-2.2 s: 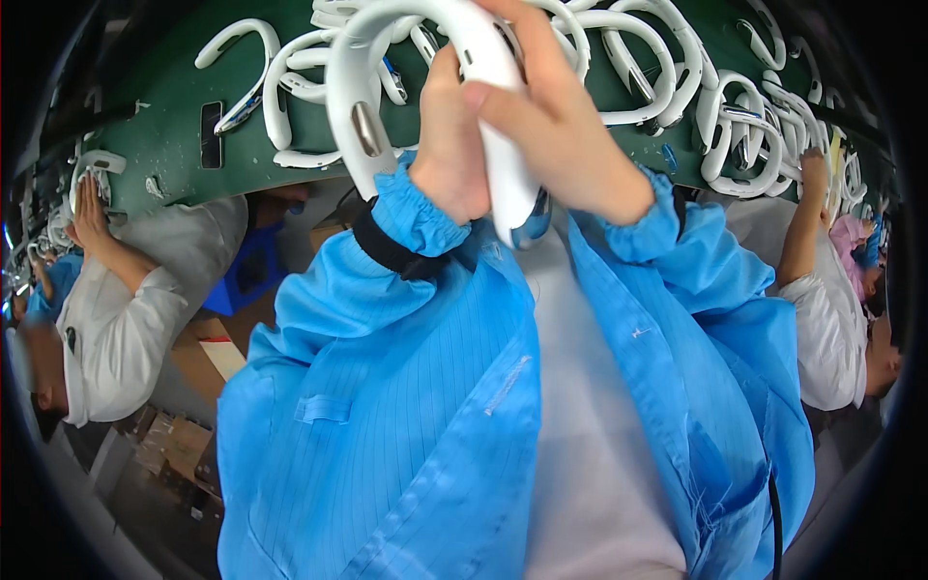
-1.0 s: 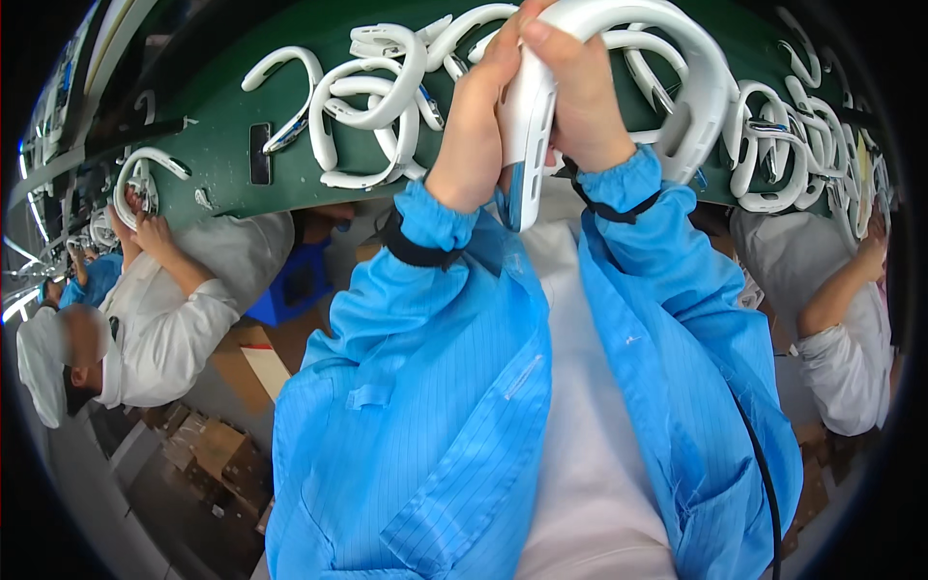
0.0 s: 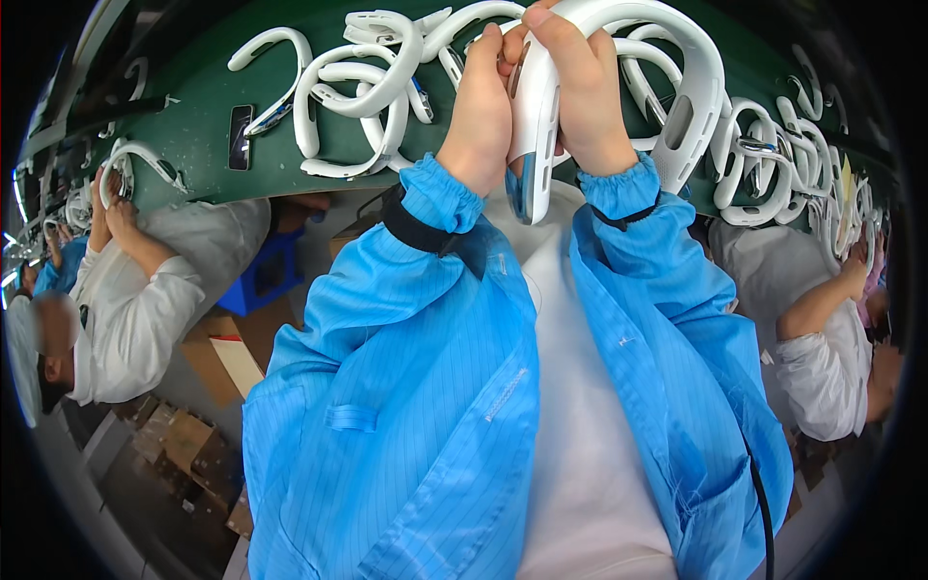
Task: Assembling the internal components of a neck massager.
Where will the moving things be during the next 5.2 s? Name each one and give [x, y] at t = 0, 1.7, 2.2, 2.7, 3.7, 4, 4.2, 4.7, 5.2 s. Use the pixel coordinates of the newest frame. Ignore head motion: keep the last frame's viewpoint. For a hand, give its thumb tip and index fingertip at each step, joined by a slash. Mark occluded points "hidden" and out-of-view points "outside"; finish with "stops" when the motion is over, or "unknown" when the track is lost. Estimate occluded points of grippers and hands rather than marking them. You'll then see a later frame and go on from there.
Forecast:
white neck massager with closed casing: [406, 61] [406, 61] [404, 62] [403, 56] [319, 129] [301, 137] [318, 156] [309, 155] [289, 135]
right hand: [541, 15]/[523, 44] [530, 123]/[518, 124] [407, 101]/[392, 80] [405, 95]/[392, 77] outside [285, 28]/[306, 9] [322, 27]/[330, 20] [379, 25]/[346, 36] outside

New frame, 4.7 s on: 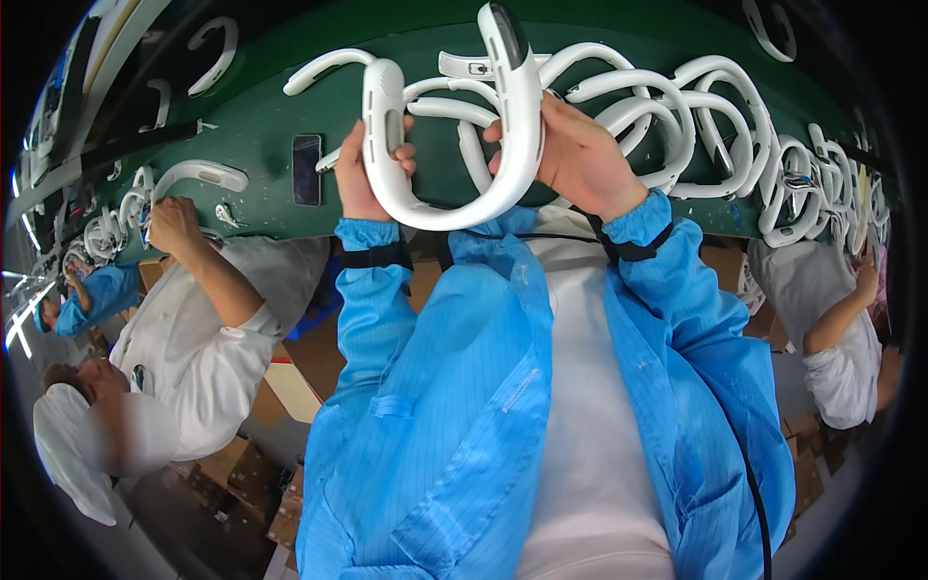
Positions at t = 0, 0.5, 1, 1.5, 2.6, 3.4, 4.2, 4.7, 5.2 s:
white neck massager with closed casing: [447, 217] [435, 200] [396, 53] outside [393, 25] [415, 3] [408, 27] [360, 17] [336, 53]
left hand: [358, 123]/[393, 109] [391, 113]/[443, 101] [394, 130]/[431, 119] [317, 111]/[374, 97] [340, 45]/[418, 42] [318, 100]/[372, 115] [317, 108]/[378, 109] [323, 106]/[400, 91] [330, 99]/[382, 114]
right hand: [548, 97]/[499, 95] [593, 75]/[503, 44] [640, 31]/[543, 9] [643, 74]/[564, 52] [496, 198]/[486, 122] [580, 99]/[577, 46] [560, 124]/[512, 101] [450, 206]/[455, 138] [459, 228]/[436, 145]

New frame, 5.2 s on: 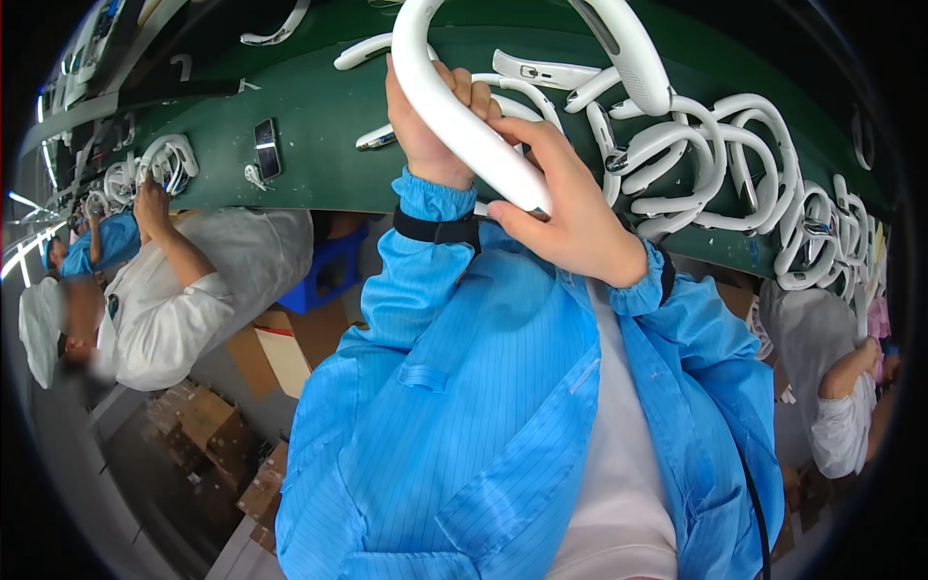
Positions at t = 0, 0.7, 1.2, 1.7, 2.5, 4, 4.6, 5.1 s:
white neck massager with closed casing: [418, 22] [458, 5] [442, 73] [356, 140] [312, 172] [375, 77] stops
white neck massager with exposed circuitry: [373, 48] [373, 48] [373, 48] [373, 48] [363, 23] [718, 88] hidden hidden
left hand: [399, 67]/[447, 89] [333, 84]/[302, 64] [394, 170]/[394, 151] [338, 205]/[335, 189] [315, 223]/[315, 207] unknown
right hand: [504, 209]/[497, 125] [610, 92]/[546, 118] [541, 119]/[521, 152] [526, 132]/[525, 106] [405, 111]/[408, 101] [697, 146]/[656, 147] [754, 135]/[702, 133] [625, 177]/[618, 142]

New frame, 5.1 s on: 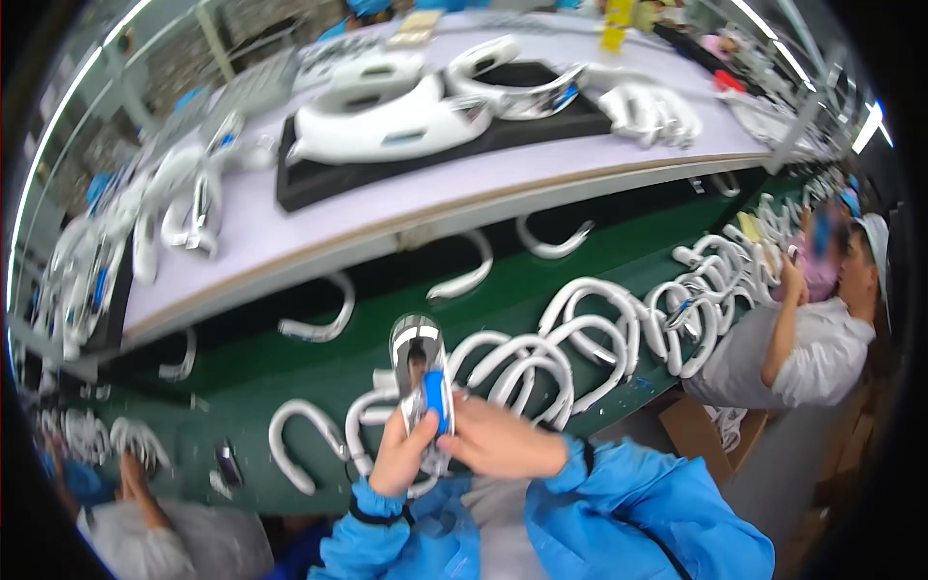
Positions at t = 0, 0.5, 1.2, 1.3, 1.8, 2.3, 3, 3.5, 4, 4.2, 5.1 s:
white neck massager with exposed circuitry: [423, 399] [484, 426] [477, 419] [485, 418] [489, 404] [499, 433] [505, 426] [505, 437] [535, 473] [542, 489] [543, 465]
left hand: [436, 412]/[446, 389] [496, 447]/[488, 432] [445, 411]/[508, 399] [455, 407]/[516, 398] [538, 421]/[544, 391] [572, 439]/[542, 394] [564, 457]/[549, 401] [565, 466]/[550, 400] [602, 455]/[560, 393] [608, 439]/[568, 395] [612, 440]/[569, 383]
right hand: [449, 438]/[445, 417] [497, 399]/[486, 390] [554, 426]/[542, 418] [564, 411]/[555, 403] [567, 416]/[558, 416] [566, 422]/[557, 424] [568, 429]/[562, 433] [578, 423]/[569, 421] [574, 421]/[566, 421] [574, 418]/[574, 418] [578, 414]/[577, 415]

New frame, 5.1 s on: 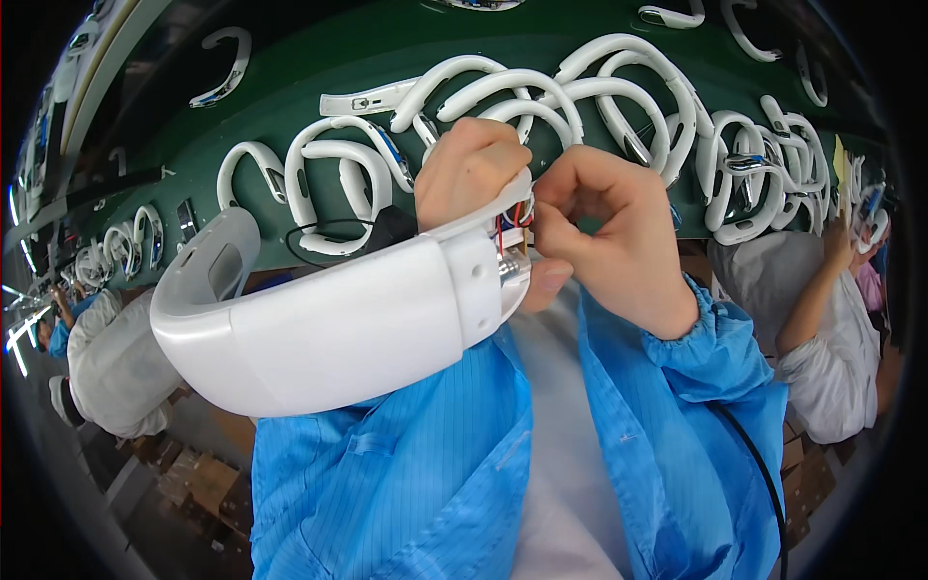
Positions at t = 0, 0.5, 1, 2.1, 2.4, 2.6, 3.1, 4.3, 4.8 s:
white neck massager with exposed circuitry: [362, 326] [347, 252] [334, 161] [327, 139] [310, 173] [322, 185] [318, 154] [298, 219] [267, 159]
white neck massager with exposed circuitry: [490, 4] [490, 4] [490, 4] outside [578, 119] [549, 141] [525, 112] stops
left hand: [575, 309]/[533, 147] [522, 291]/[505, 153] [340, 209]/[443, 139] [286, 168]/[383, 144] [266, 201]/[356, 156] [281, 204]/[372, 171] [285, 166]/[385, 142] [319, 234]/[394, 207] [286, 166]/[309, 132]
right hand: [544, 217]/[541, 217] [573, 211]/[568, 208] [663, 338]/[661, 331] [583, 80]/[591, 68] [523, 217]/[523, 208] [506, 207]/[502, 201] unknown

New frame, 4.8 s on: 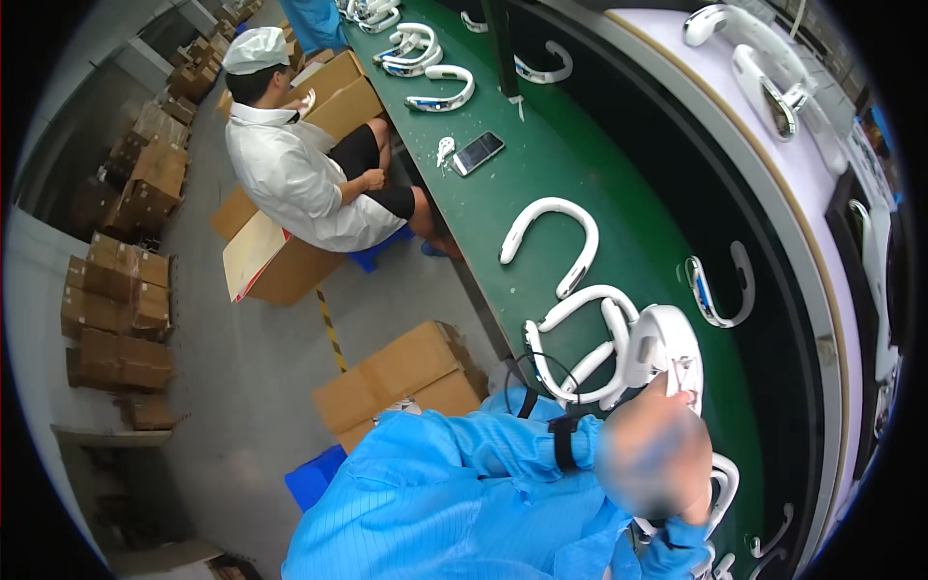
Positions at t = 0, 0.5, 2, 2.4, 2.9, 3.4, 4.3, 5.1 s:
white neck massager with exposed circuitry: [670, 355] [664, 298] [651, 334] [666, 319] [663, 339] [682, 370] [686, 389] [679, 394]
white plastic cover with slot: hidden hidden hidden [596, 287] [606, 411] [632, 398] [635, 416] [623, 414]
left hand: [683, 393]/[691, 385] [631, 286]/[629, 302] [505, 205]/[502, 197] [569, 259]/[585, 263] [627, 373]/[645, 361] [668, 369]/[676, 383] [649, 391]/[667, 407] [647, 388]/[661, 395]
right hand: [667, 457]/[687, 414] [643, 368]/[654, 366] [625, 354]/[629, 358] [649, 332]/[651, 327] [613, 387]/[632, 346] [621, 426]/[647, 376] [660, 436]/[677, 425] [658, 439]/[672, 430]

